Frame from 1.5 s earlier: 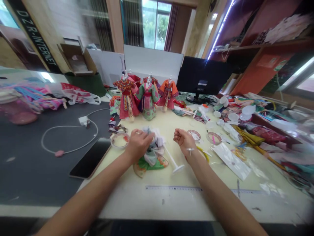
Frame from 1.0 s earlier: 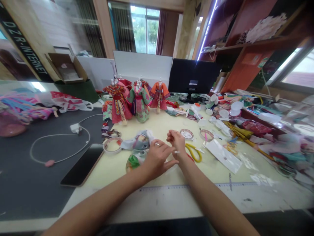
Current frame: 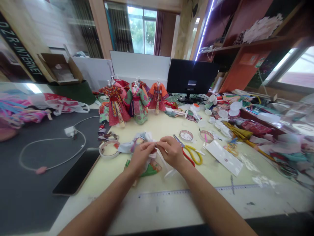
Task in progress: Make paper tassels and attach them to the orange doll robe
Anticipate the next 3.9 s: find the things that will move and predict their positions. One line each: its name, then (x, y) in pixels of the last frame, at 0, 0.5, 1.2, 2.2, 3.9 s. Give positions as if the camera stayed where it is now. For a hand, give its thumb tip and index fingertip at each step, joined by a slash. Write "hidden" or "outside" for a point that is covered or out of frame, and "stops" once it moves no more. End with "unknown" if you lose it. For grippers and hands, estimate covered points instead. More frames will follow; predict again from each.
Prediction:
right hand: (158, 146)/(154, 145) (187, 132)/(187, 131) (191, 135)/(192, 133) (192, 131)/(194, 130) unknown

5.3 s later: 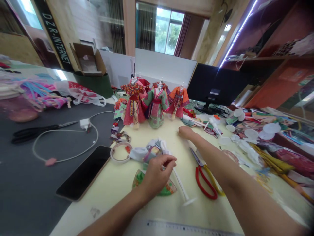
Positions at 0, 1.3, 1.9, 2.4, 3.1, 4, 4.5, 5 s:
light blue and purple doll garment: (147, 151) (147, 151) (157, 155) (169, 161) (165, 168) (153, 140) (155, 139) (156, 145)
white doll mannequin stand: (176, 175) (176, 175) (182, 151) (186, 148) stops
left hand: (174, 162)/(177, 162) (157, 144)/(156, 140) (151, 137)/(154, 135) (156, 143)/(158, 136) (150, 137)/(150, 140) (121, 126)/(129, 124) unknown
right hand: (177, 134)/(178, 131) (186, 166)/(183, 160) (183, 155)/(181, 148) (181, 148)/(178, 149) (205, 149)/(201, 152) (180, 131)/(179, 136) (181, 127)/(182, 131) (173, 139)/(172, 138)

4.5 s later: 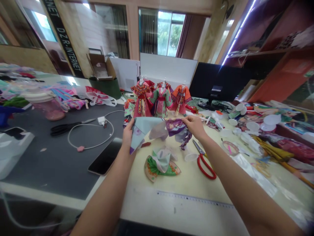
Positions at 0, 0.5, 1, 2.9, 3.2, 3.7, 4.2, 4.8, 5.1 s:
green doll skirt with orange patterned border: (162, 165) (162, 165) (161, 166) (182, 147) (183, 148) (186, 158) (172, 186) (170, 189) (172, 188)
right hand: (182, 118)/(183, 122) (176, 129)/(175, 129) (169, 167)/(168, 167) (209, 139)/(206, 141) (211, 138)/(206, 140) (212, 147)/(203, 137) (188, 153)/(186, 147) (179, 163)/(175, 161) (186, 157)/(180, 156)

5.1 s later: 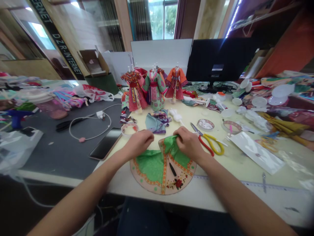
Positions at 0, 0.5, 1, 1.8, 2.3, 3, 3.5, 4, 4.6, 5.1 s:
green doll skirt with orange patterned border: (163, 165) (163, 163) (160, 162) (165, 152) (161, 155) (162, 152) (162, 152) (158, 151) (161, 155) (161, 159)
left hand: (152, 139)/(153, 143) (167, 137)/(163, 140) (164, 130)/(166, 132) (149, 120)/(151, 121) (150, 121)/(150, 125) (155, 120)/(152, 118) (162, 110)/(159, 106) (142, 141)/(145, 139) (145, 156)/(147, 146) (145, 159)/(147, 146)
right hand: (179, 138)/(174, 137) (180, 137)/(174, 133) (176, 138)/(173, 124) (177, 132)/(177, 130) (174, 133)/(174, 136) (183, 133)/(182, 128) (184, 131)/(183, 122) (162, 162)/(166, 156) (172, 178)/(173, 172) (183, 177)/(183, 180)

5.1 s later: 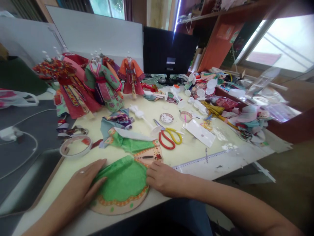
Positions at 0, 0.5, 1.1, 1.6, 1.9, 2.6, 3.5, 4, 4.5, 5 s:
green doll skirt with orange patterned border: (127, 170) (131, 168) (135, 174) (138, 173) (137, 173) (142, 168) (130, 181) (135, 180) (131, 180) (126, 182)
left hand: (105, 178)/(106, 161) (105, 179)/(107, 162) (99, 170)/(103, 160) (98, 173)/(102, 171) (108, 178)/(117, 165) (113, 172)/(114, 177) (106, 168)/(111, 161) (110, 147)/(111, 140) (104, 141)/(104, 142) (103, 141)/(104, 143)
right hand: (150, 181)/(151, 183) (154, 184)/(153, 182) (159, 193)/(155, 198) (159, 193)/(157, 199) (151, 191)/(151, 192) (130, 199)/(128, 194) (138, 183)/(129, 182) (128, 141)/(127, 143) (135, 133)/(137, 140) (136, 135)/(138, 141)

